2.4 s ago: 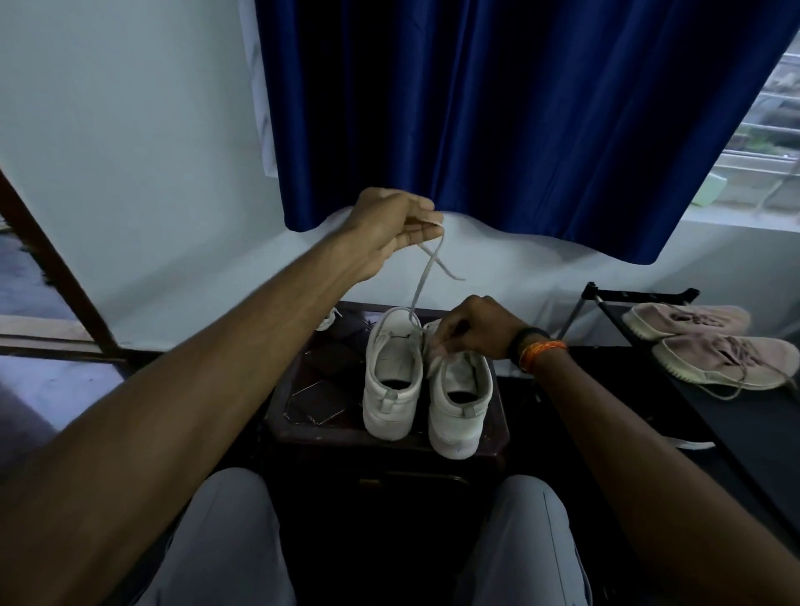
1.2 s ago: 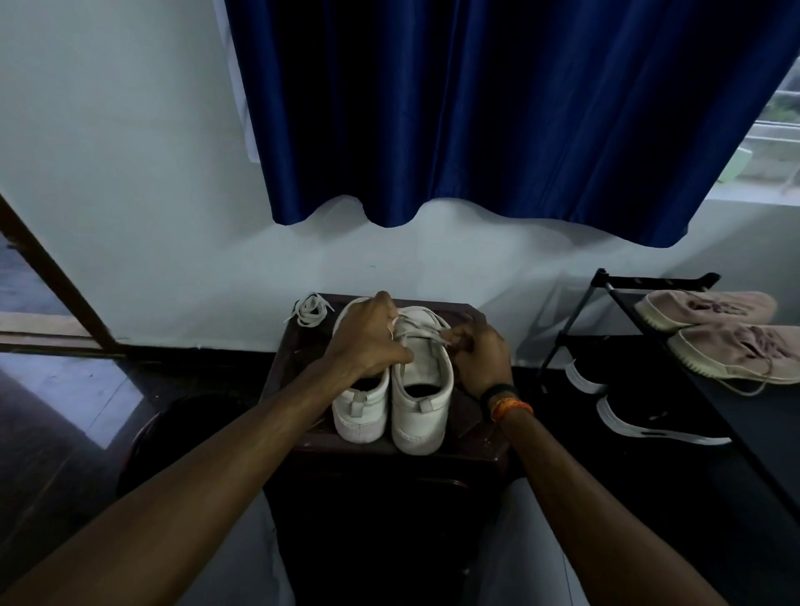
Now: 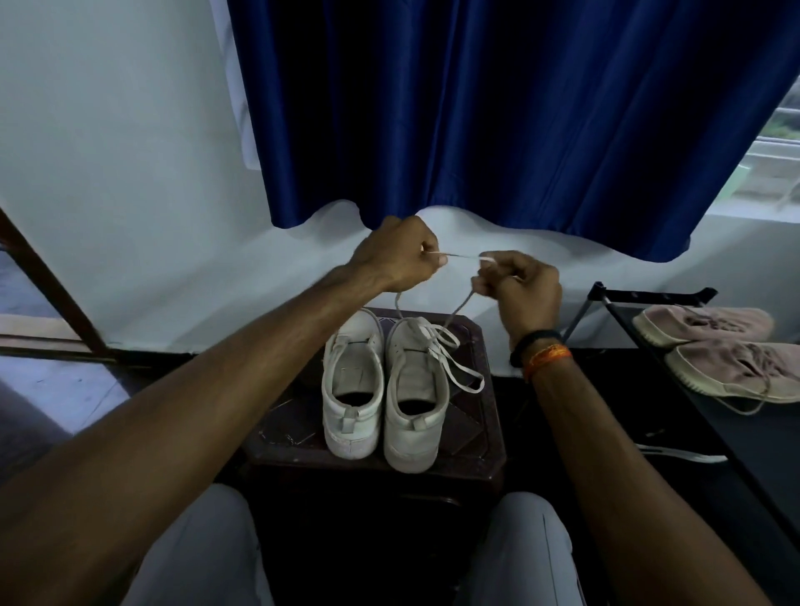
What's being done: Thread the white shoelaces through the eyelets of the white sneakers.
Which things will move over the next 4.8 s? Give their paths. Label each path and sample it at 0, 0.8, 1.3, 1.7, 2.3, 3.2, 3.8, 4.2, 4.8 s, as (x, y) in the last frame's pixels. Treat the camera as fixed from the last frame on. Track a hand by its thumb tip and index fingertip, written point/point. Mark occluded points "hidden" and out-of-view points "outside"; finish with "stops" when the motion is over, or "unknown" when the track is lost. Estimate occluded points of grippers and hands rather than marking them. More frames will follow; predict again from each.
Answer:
white shoelace: (455, 317) (455, 358) (461, 360) (461, 357) (451, 351) (436, 328) (435, 329) (432, 325) (400, 330)
left hand: (443, 256)/(430, 270) (431, 310)/(439, 320) (451, 312)/(439, 322) (449, 299)/(437, 317) (427, 335)/(437, 331) (419, 355)/(424, 349) (422, 352)/(425, 352) (403, 344)/(402, 345) (380, 325)/(378, 327)
right hand: (490, 267)/(484, 261) (421, 316)/(425, 276) (453, 328)/(439, 308) (459, 319)/(451, 319) (460, 350)/(451, 351) (446, 350)/(435, 348) (454, 354)/(434, 349) (434, 351)/(430, 339) (414, 347)/(403, 326)

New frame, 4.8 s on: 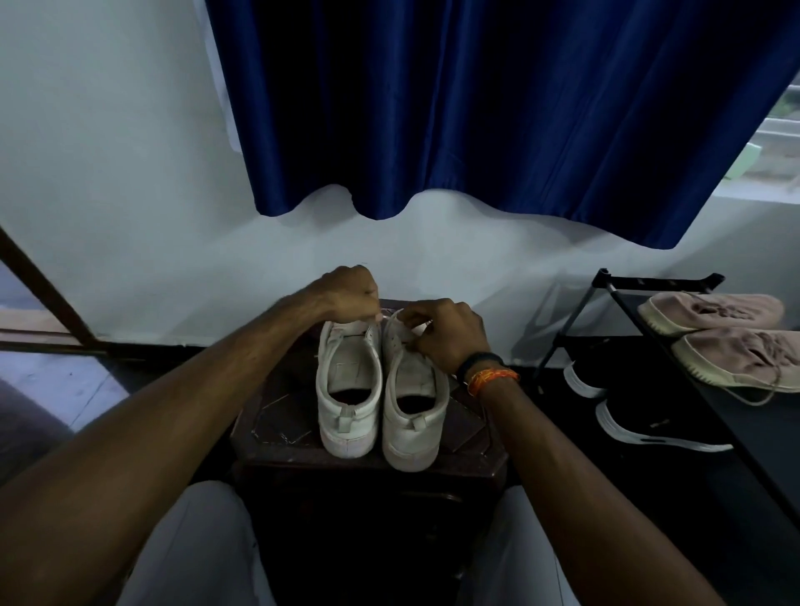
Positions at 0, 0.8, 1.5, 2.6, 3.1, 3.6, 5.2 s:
white shoelace: (398, 322) (406, 317) (400, 319) (403, 325) (363, 293) (410, 275) (366, 305)
left hand: (377, 317)/(375, 319) (397, 349)/(382, 333) (380, 349)/(388, 336) (371, 323)/(376, 327) (325, 248)/(326, 253) (388, 233)/(391, 228) (369, 241)/(365, 267)
right hand: (413, 341)/(401, 318) (414, 331)/(404, 326) (396, 340)/(399, 334) (402, 343)/(403, 331) (432, 345)/(421, 340) (373, 314)/(381, 306) (432, 348)/(436, 349)

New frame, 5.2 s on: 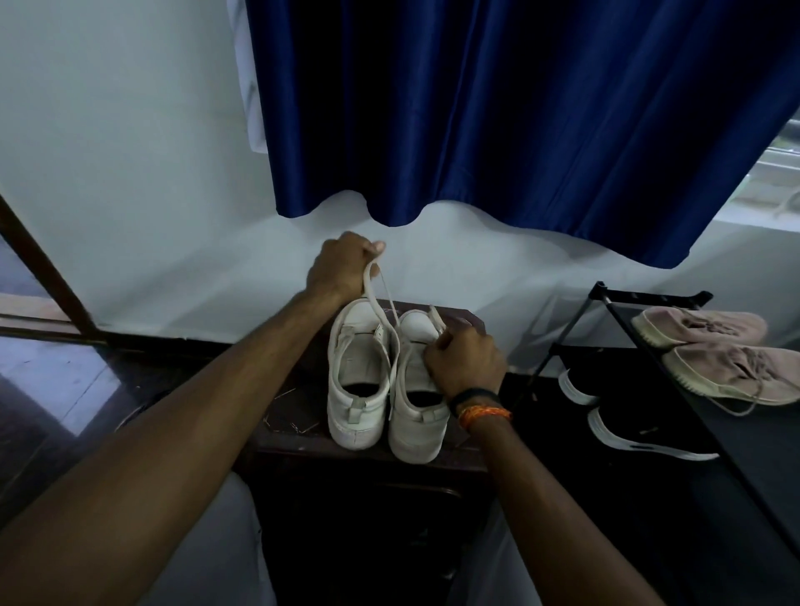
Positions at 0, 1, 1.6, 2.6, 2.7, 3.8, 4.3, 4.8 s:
white shoelace: (379, 304) (415, 278) (420, 298) (406, 288) (414, 279) (445, 203) (453, 174) (425, 197)
left hand: (385, 243)/(379, 268) (426, 215)/(422, 274) (430, 272)/(452, 217) (406, 199)/(417, 204) (408, 193)/(423, 195) (441, 163)/(466, 138) (446, 59)/(455, 71) (468, 82)/(467, 81)
right hand: (439, 348)/(442, 349) (401, 312)/(411, 315) (450, 266)/(452, 233) (453, 279)/(452, 288) (457, 250)/(455, 258) (518, 67)/(493, 112) (487, 119)/(468, 141) (470, 92)/(461, 99)

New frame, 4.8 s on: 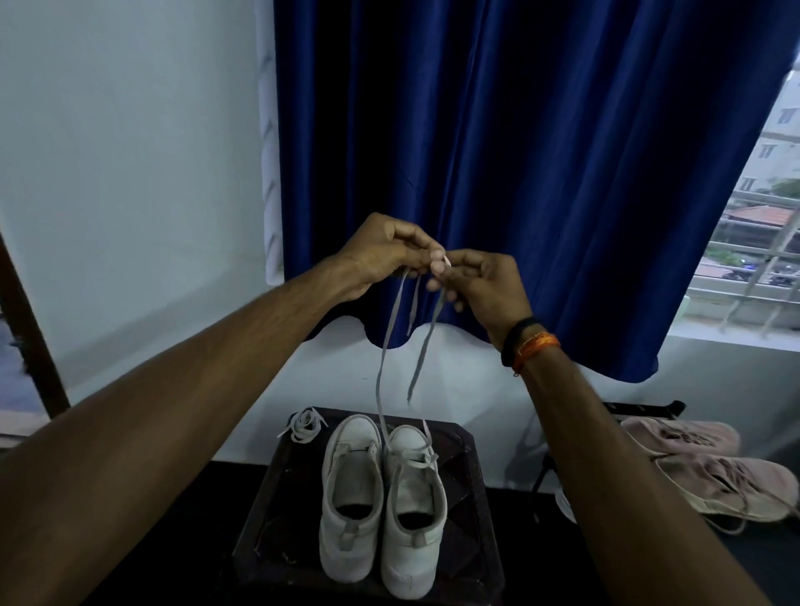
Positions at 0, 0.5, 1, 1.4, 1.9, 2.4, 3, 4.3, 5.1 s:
white shoelace: (410, 335) (402, 344) (410, 344) (410, 360) (416, 356) (417, 349) (415, 354) (424, 297) (447, 306)
left hand: (438, 257)/(438, 254) (417, 277)/(439, 264) (405, 299)/(409, 303) (415, 272)/(421, 269) (424, 270)/(427, 263) (423, 263)/(424, 259) (426, 264)/(431, 262) (466, 488)/(424, 500) (410, 365)/(396, 385)
right hand: (440, 264)/(434, 267) (460, 257)/(444, 264) (449, 258)/(427, 268) (435, 272)/(418, 284) (430, 267)/(430, 270) (435, 269)/(434, 264) (439, 269)/(439, 262) (490, 138)/(480, 147) (485, 157)/(474, 161)

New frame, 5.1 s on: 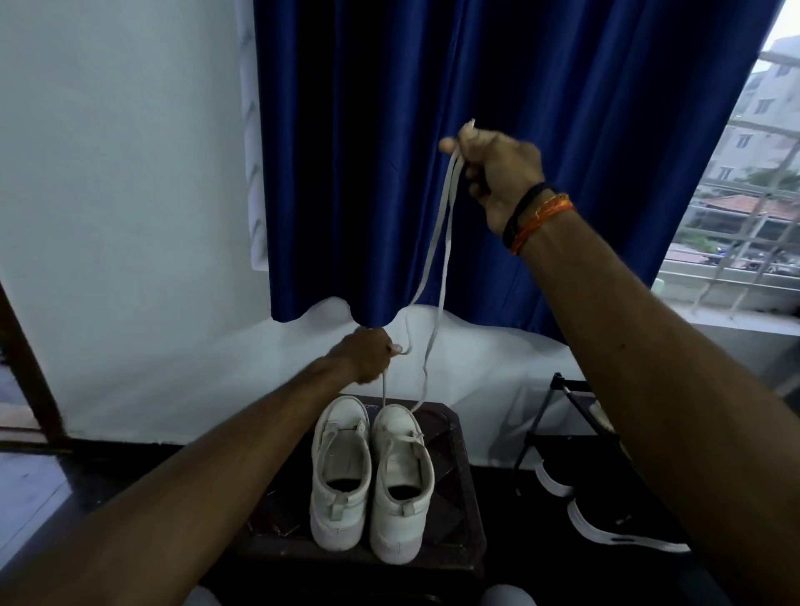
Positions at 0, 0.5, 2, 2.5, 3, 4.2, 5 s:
white shoelace: (431, 287) (393, 352) (432, 235) (432, 221) (431, 207) (436, 216) (441, 221)
left hand: (396, 346)/(382, 365) (377, 274)/(371, 304) unknown
right hand: (467, 140)/(457, 144) (413, 275)/(410, 283) outside unknown

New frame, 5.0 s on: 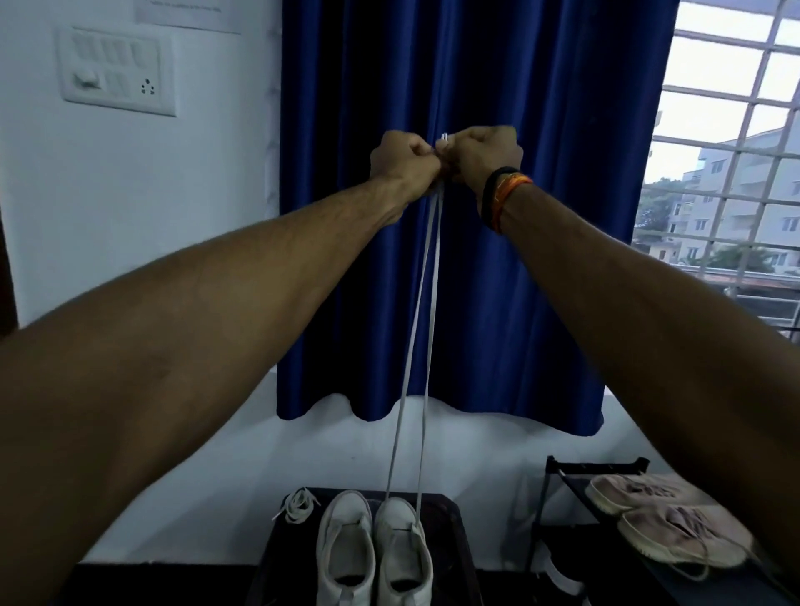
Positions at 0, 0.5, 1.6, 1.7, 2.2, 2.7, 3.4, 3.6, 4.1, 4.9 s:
white shoelace: (421, 331) (410, 336) hidden hidden (419, 370) (431, 334) (424, 498) (427, 532) (410, 495) (371, 423)
left hand: (439, 163)/(436, 166) (423, 180)/(422, 198) unknown
right hand: (441, 141)/(441, 151) (429, 164)/(427, 177) unknown

